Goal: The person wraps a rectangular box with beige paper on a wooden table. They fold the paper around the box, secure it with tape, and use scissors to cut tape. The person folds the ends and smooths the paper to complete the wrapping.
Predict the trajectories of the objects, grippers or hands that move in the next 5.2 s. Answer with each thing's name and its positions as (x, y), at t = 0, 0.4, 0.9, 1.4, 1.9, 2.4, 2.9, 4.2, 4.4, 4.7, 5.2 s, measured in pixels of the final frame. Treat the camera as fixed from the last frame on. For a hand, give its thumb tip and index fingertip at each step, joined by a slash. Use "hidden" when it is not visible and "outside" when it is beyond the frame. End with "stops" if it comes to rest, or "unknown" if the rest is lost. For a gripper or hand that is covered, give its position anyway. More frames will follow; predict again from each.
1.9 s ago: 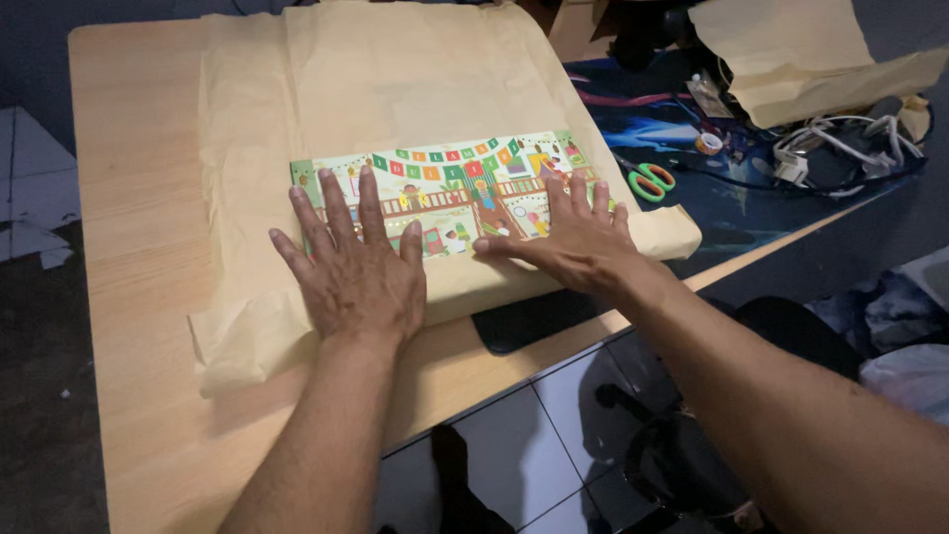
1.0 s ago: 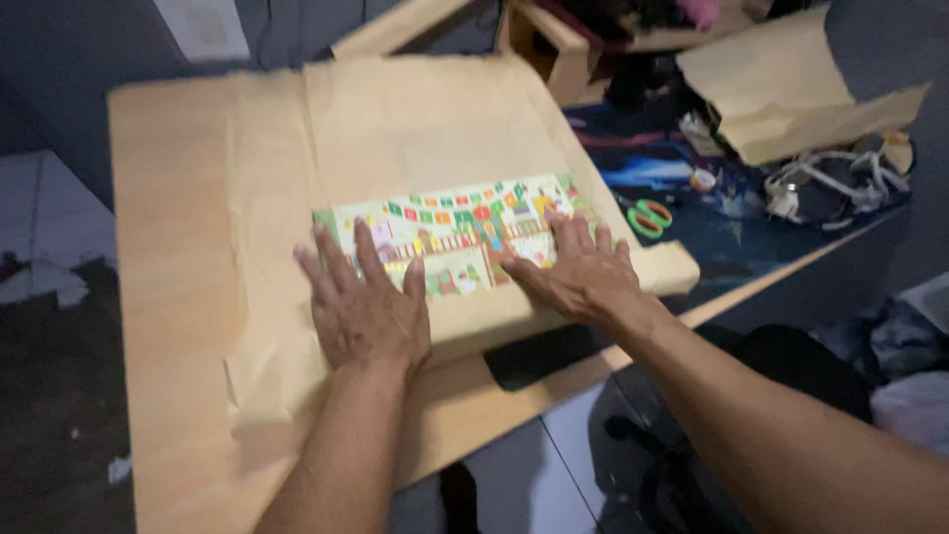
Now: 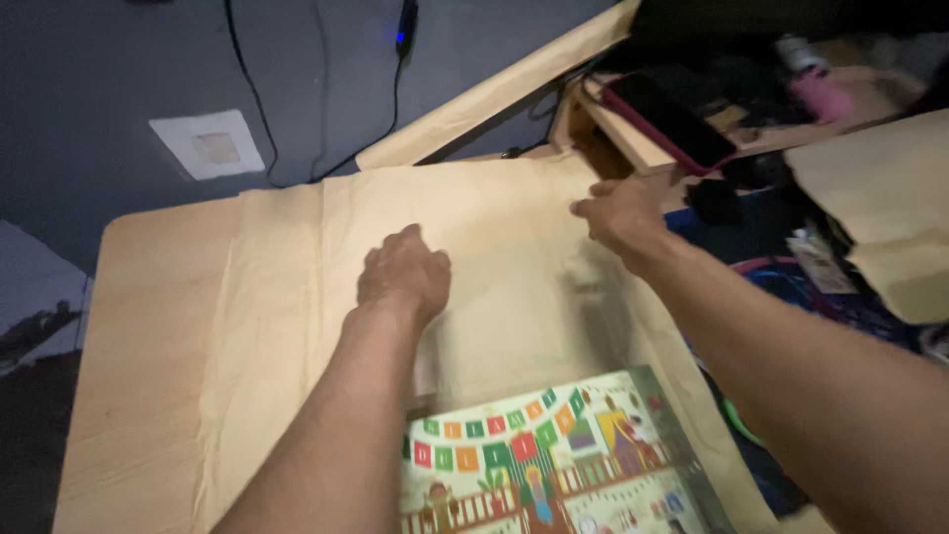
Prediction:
large beige wrapping paper sheet: (452, 378) (454, 357) (476, 325) (545, 337) (638, 470) hidden hidden outside (512, 484) outside outside
left hand: (442, 253)/(415, 230) (443, 247)/(424, 221) (445, 241)/(419, 207) (447, 176)/(379, 60) (355, 186)/(263, 91) (161, 64)/(82, 212) (383, 382)/(325, 370) outside outside outside outside
right hand: (575, 207)/(595, 194) (582, 191)/(599, 171) (600, 168)/(597, 166) (731, 156)/(718, 167) (924, 214)/(900, 226) outside outside (847, 475)/(897, 472) outside outside outside

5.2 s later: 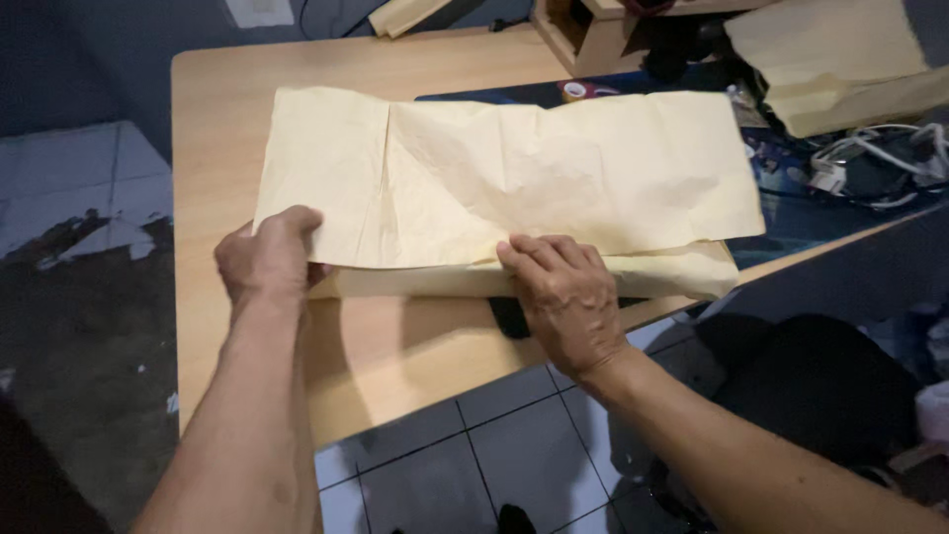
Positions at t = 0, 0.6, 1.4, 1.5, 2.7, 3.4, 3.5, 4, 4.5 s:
large beige wrapping paper sheet: (504, 190) (550, 194) (528, 218) (515, 213) (523, 176) (513, 170) (506, 172) (493, 143) (501, 158)
left hand: (311, 216)/(308, 224) (350, 150)/(291, 128) (363, 129)/(322, 134) (345, 116)/(313, 113) (346, 114)/(291, 60) (333, 135)/(306, 92) (331, 135)/(307, 94) (523, 252)/(509, 145) (373, 223)/(354, 147)
right hand: (516, 271)/(505, 243) (533, 246)/(547, 221) (644, 120)/(717, 81) (684, 99)/(733, 109) (689, 159)/(720, 130) (686, 177)/(686, 193) (678, 181)/(686, 194) (677, 187)/(688, 202) (691, 186)/(676, 203)

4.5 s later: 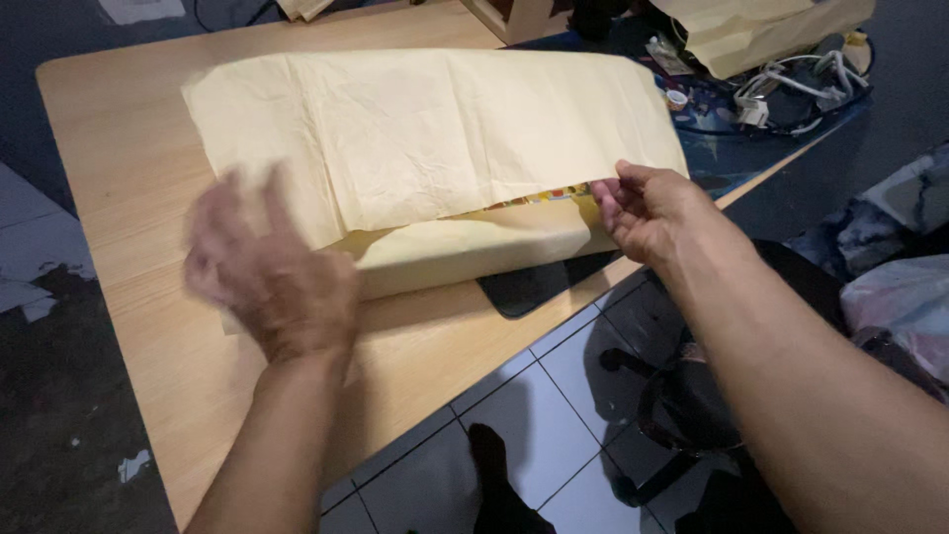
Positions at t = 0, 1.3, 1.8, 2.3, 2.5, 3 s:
large beige wrapping paper sheet: (430, 156) (430, 168) (437, 180) (434, 184) (432, 184) (460, 191)
left hand: (305, 255)/(265, 174) (193, 230)/(185, 237) (491, 266)/(501, 208) (528, 300)/(519, 231) (526, 303)/(514, 235) (515, 316)/(515, 242)
right hand: (623, 161)/(611, 180) (599, 201)/(615, 210) (598, 210)/(613, 220) (639, 204)/(645, 214) (653, 212)/(661, 222) (679, 183)/(713, 170)

